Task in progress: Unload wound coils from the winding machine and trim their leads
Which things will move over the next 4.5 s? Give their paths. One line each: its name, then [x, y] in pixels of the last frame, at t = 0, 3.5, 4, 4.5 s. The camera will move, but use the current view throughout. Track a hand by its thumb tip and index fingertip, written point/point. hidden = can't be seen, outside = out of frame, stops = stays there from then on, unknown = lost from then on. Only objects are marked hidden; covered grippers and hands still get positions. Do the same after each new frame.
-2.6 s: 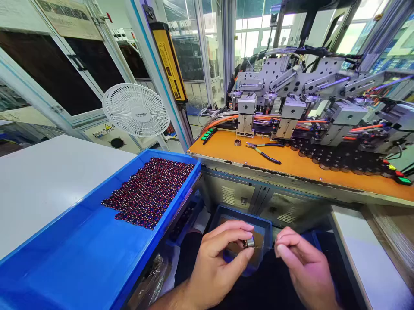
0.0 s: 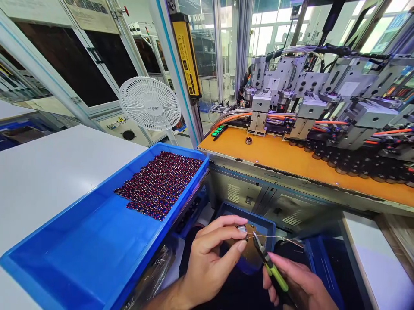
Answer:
small wound stator coil: [243, 232] [240, 244] [239, 242] [231, 236]
green-handled cutting pliers: [269, 263] hidden hidden [292, 225]
left hand: [241, 244]/[249, 238] [237, 255]/[229, 244] [238, 251]/[232, 244] [233, 244]/[235, 230]

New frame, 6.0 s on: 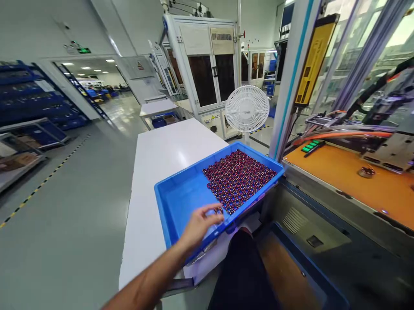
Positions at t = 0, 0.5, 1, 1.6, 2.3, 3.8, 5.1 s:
small wound stator coil: [219, 211] [206, 182] [204, 180] hidden hidden hidden hidden
small wound stator coil: [366, 172] [366, 172] [366, 172] [366, 171] [358, 300] outside outside
left hand: [226, 215]/[225, 206] [208, 180]/[207, 179] [211, 179]/[209, 175] [393, 168]/[379, 159] outside/[384, 285] outside outside

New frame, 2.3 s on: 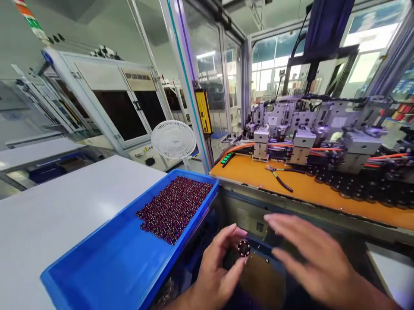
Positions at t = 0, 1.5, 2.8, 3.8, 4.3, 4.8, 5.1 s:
small wound stator coil: [243, 248] [257, 280] [257, 277] [259, 284] [259, 288] [254, 287] [254, 286]
left hand: [242, 259]/[235, 229] [256, 294]/[242, 247] [258, 290]/[259, 265] [257, 299]/[262, 272] [255, 301]/[259, 274] [250, 303]/[253, 269] [250, 305]/[254, 268]
right hand: [277, 238]/[269, 218] [263, 274]/[268, 285] [265, 266]/[276, 289] [255, 257]/[267, 271] [258, 281]/[265, 289] [259, 285]/[267, 299] [259, 291]/[271, 307]

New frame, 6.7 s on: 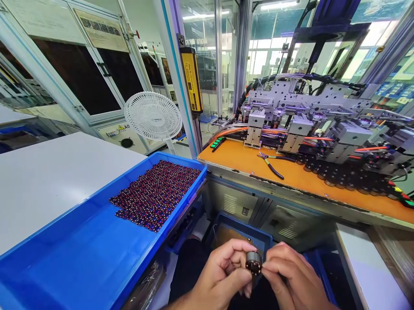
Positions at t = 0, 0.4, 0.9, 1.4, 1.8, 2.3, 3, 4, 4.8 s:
small wound stator coil: [254, 263] [255, 263] [253, 257] [251, 270] [251, 262] [253, 252] [257, 256] [258, 249] [254, 248]
left hand: [252, 276]/[257, 254] [240, 293]/[244, 275] [253, 272]/[253, 258] [248, 274]/[253, 263] [231, 280]/[233, 260] [251, 277]/[242, 257] [260, 275]/[243, 261] [239, 233]/[243, 230] [260, 260]/[262, 241]
right hand: [268, 268]/[265, 273] [272, 258]/[267, 267] [270, 262]/[266, 268] [262, 267]/[262, 275] [268, 258]/[266, 266] [273, 250]/[270, 260] [272, 249]/[270, 261] [256, 259]/[255, 249] [265, 263]/[262, 253]

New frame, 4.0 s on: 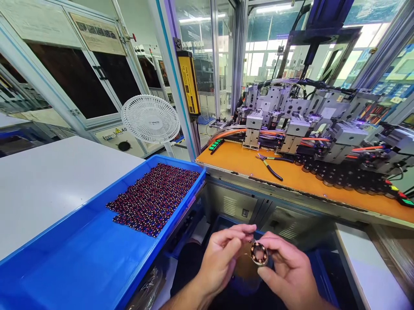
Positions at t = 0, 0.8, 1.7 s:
left hand: [239, 237]/[243, 234] [260, 264]/[262, 245] [254, 264]/[264, 255]
right hand: [257, 263]/[256, 253] [266, 267]/[262, 257] [279, 271]/[266, 270]

